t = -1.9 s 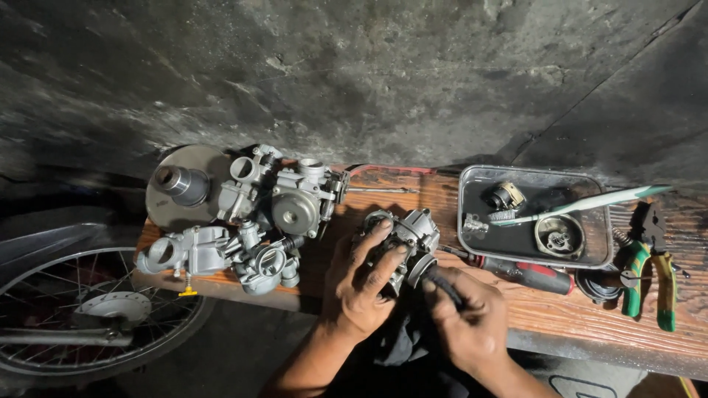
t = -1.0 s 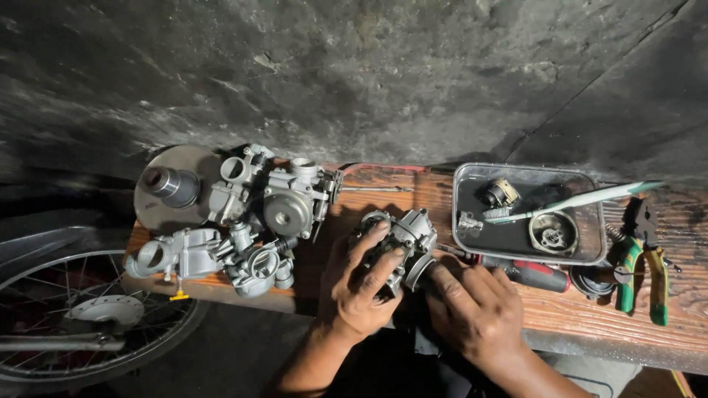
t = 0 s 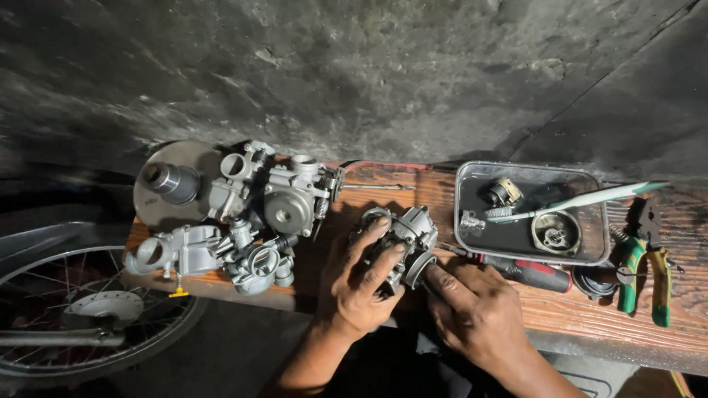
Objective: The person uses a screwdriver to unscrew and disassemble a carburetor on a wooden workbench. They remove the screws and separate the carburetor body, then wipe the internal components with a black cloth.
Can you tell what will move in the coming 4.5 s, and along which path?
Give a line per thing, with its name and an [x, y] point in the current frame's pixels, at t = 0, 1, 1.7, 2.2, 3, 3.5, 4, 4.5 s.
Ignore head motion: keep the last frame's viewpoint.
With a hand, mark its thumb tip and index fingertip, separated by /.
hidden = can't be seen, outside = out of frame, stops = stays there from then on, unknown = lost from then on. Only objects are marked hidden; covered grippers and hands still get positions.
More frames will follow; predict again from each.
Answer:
black cloth: [427, 323] [423, 314] [417, 317] [428, 323] [422, 325] [420, 304] [420, 302] [418, 318]
left hand: [402, 271]/[399, 248] [395, 267]/[397, 246] [391, 270]/[399, 245] [383, 264]/[397, 245] [369, 269]/[397, 245] [391, 263]/[400, 246] [392, 263]/[398, 245] [397, 264]/[396, 242]
right hand: [432, 290]/[428, 267] [419, 293]/[415, 264] [423, 297]/[422, 271] [442, 311]/[429, 292] [429, 331]/[429, 308] [442, 282]/[448, 247] [444, 279]/[452, 247] [433, 308]/[429, 295]

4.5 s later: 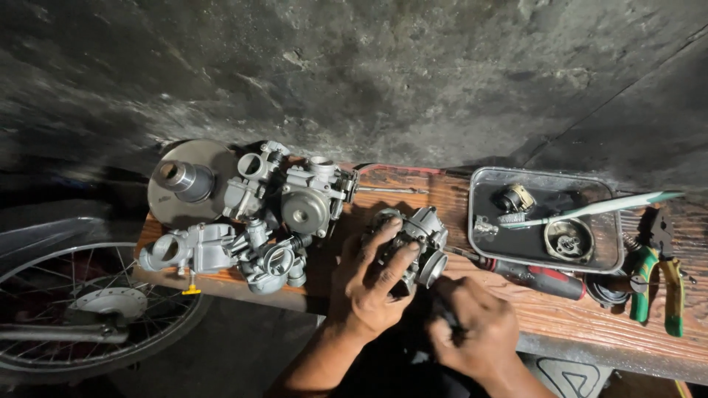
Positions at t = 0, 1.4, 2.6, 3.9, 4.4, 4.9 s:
silver carburetor body: [409, 248] [415, 253] [427, 267] [419, 284] [423, 278] [424, 267]
black cloth: [431, 323] [530, 313] [496, 310] [474, 320] [456, 322] [455, 305]
left hand: [412, 269]/[414, 246] [420, 294]/[405, 250] [433, 344]/[427, 315] [443, 309]/[419, 278] [438, 295]/[440, 273] [440, 293]/[448, 258]
right hand: [446, 314]/[442, 300] [512, 316]/[542, 287] [492, 320]/[504, 289] [491, 306]/[497, 291] [453, 292]/[457, 277] [458, 302]/[455, 282]

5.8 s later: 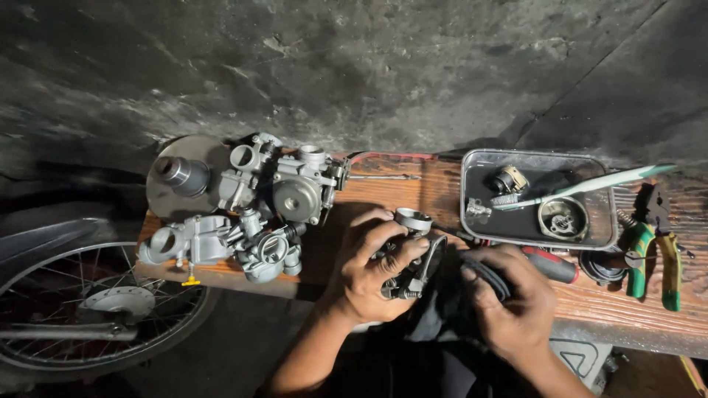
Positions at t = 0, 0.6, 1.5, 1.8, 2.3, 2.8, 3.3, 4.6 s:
black cloth: [451, 296] [446, 306] [446, 315] [465, 310] [449, 296] [440, 299] [444, 317] [452, 304]
left hand: [426, 277]/[422, 244] [431, 278]/[434, 248] [416, 281]/[429, 273] [412, 276]/[417, 254] [428, 280]/[413, 252] [421, 278]/[423, 256] [399, 274]/[430, 265] [423, 282]/[413, 250]
right hand: [473, 276]/[468, 259] [461, 286]/[440, 266] [443, 273]/[434, 266] [495, 271]/[484, 256] [464, 287]/[465, 254] [450, 290]/[436, 258] [448, 270]/[431, 264] [472, 287]/[460, 267]

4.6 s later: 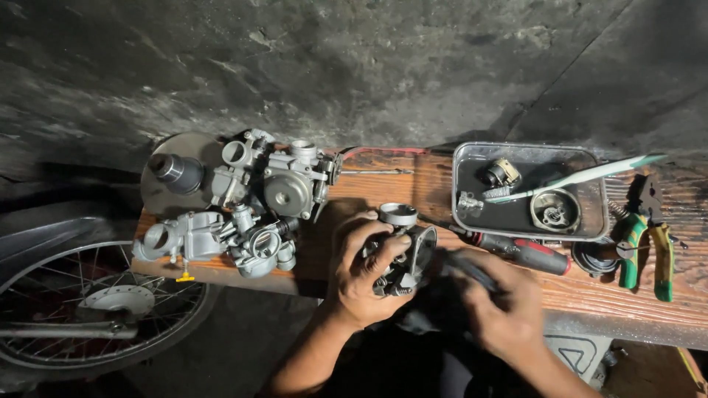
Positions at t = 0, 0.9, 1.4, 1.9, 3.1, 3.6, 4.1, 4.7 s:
silver carburetor body: [400, 250] [397, 236] [386, 242] [389, 232] [384, 241] stops
black cloth: [445, 296] [485, 277] [489, 281] [490, 275] [489, 275] [493, 277] [514, 271] [528, 275]
left hand: [416, 274]/[404, 241] [426, 263]/[388, 231] [412, 273]/[364, 259] [420, 276]/[371, 248] [414, 298]/[357, 268] [446, 366]/[444, 371] [553, 362]/[561, 320] [609, 311]/[599, 282]
right hand: [465, 279]/[453, 259] [458, 299]/[464, 257] [466, 293]/[474, 258] [475, 297]/[484, 263] [493, 298]/[502, 268] [516, 308]/[519, 284] [687, 226]/outside [707, 176]/outside

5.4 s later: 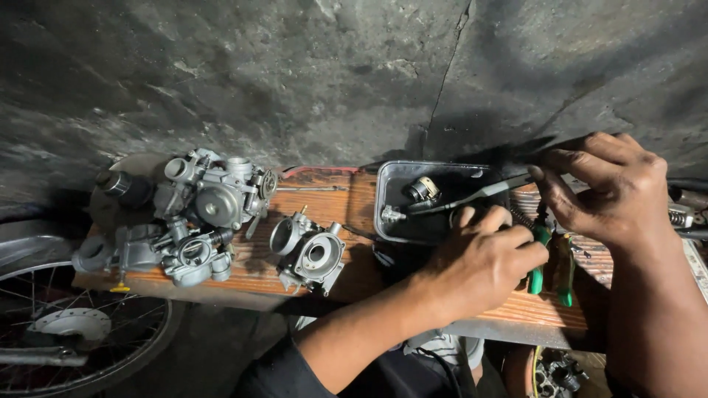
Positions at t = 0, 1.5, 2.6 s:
black cloth: [407, 271] [435, 296] [496, 275]
carburetor slide with round black diaphragm: hidden [398, 302] [421, 288]
left hand: [519, 252]/[521, 267] [362, 332]/[360, 294] [371, 302]/[378, 272]
right hand: [538, 165]/[544, 161] [468, 306]/[468, 308] [590, 283]/[557, 270]

